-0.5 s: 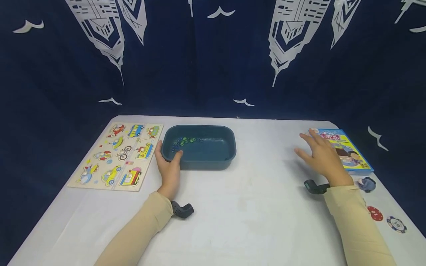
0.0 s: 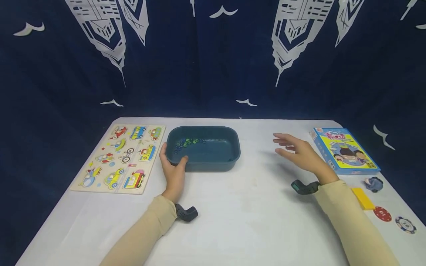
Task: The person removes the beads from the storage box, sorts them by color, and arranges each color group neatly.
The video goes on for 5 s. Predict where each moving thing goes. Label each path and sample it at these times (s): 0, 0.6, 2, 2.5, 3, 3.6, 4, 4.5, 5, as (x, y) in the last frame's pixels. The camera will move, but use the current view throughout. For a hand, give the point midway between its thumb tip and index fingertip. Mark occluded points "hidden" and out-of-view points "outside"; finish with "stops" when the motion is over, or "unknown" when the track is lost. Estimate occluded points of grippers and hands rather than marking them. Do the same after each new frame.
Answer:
blue glass bead: hidden (204, 141) (205, 142) (204, 139) (228, 122) (245, 141) (247, 144) stops
right hand: (278, 142) (232, 131) (211, 143) (209, 138) (233, 124) (251, 142) (252, 145) (255, 145) (257, 142)

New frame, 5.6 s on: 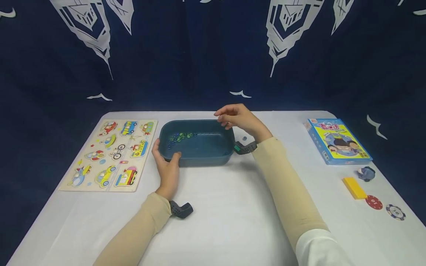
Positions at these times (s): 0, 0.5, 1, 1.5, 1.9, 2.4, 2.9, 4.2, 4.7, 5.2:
blue glass bead: hidden hidden (196, 135) (197, 138) (198, 132) (234, 121) (250, 132) (249, 138) stops
right hand: (222, 118) (200, 130) (202, 136) (204, 140) (203, 132) (239, 120) (255, 133) (239, 116) (205, 129) (203, 137)

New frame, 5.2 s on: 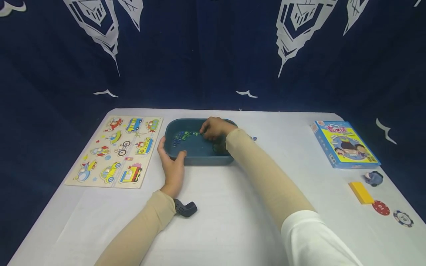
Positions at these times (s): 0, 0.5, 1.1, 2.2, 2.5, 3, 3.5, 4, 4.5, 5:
green glass bead: (200, 134) (203, 133) (222, 123) (261, 135) stops
right hand: (208, 136) (210, 136) (227, 122) (266, 137) (265, 138) (265, 125) (225, 125) (205, 131) (203, 136) (203, 139)

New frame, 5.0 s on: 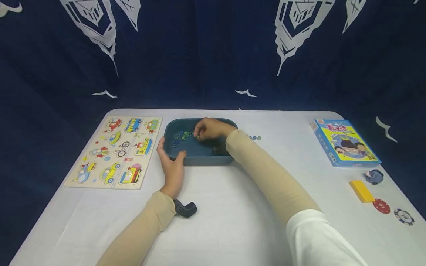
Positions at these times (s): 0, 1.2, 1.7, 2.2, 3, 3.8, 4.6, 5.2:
green glass bead: (196, 135) (263, 129) (259, 135) (251, 141) stops
right hand: (203, 139) (267, 131) (264, 137) (256, 143) (266, 137) (262, 144) (230, 122) (197, 134)

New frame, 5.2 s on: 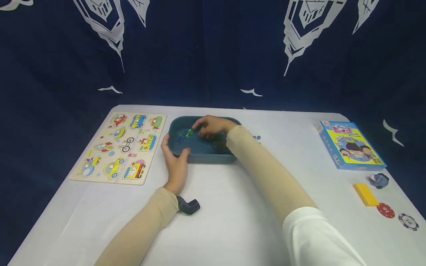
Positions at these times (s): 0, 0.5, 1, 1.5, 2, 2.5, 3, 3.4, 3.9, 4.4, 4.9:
green glass bead: (191, 131) (192, 134) (197, 131) (234, 127) (264, 134) (264, 143) stops
right hand: (201, 132) (200, 136) (203, 132) (238, 127) (269, 135) (271, 143) (270, 144) (267, 122) (215, 126) (206, 134) (207, 137)

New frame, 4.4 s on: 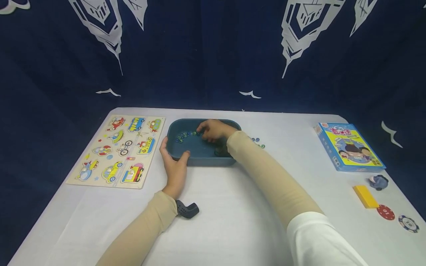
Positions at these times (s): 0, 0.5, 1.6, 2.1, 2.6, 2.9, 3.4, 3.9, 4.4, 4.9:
blue glass bead: (198, 134) (200, 136) (265, 133) (263, 140) stops
green glass bead: hidden hidden (195, 134) (195, 134) (195, 134) (195, 134) (195, 134) (195, 135) (204, 133) (251, 132)
right hand: (205, 136) (206, 139) (270, 135) (269, 141) (267, 125) (241, 121) (208, 132) (202, 140) (210, 135) (255, 133)

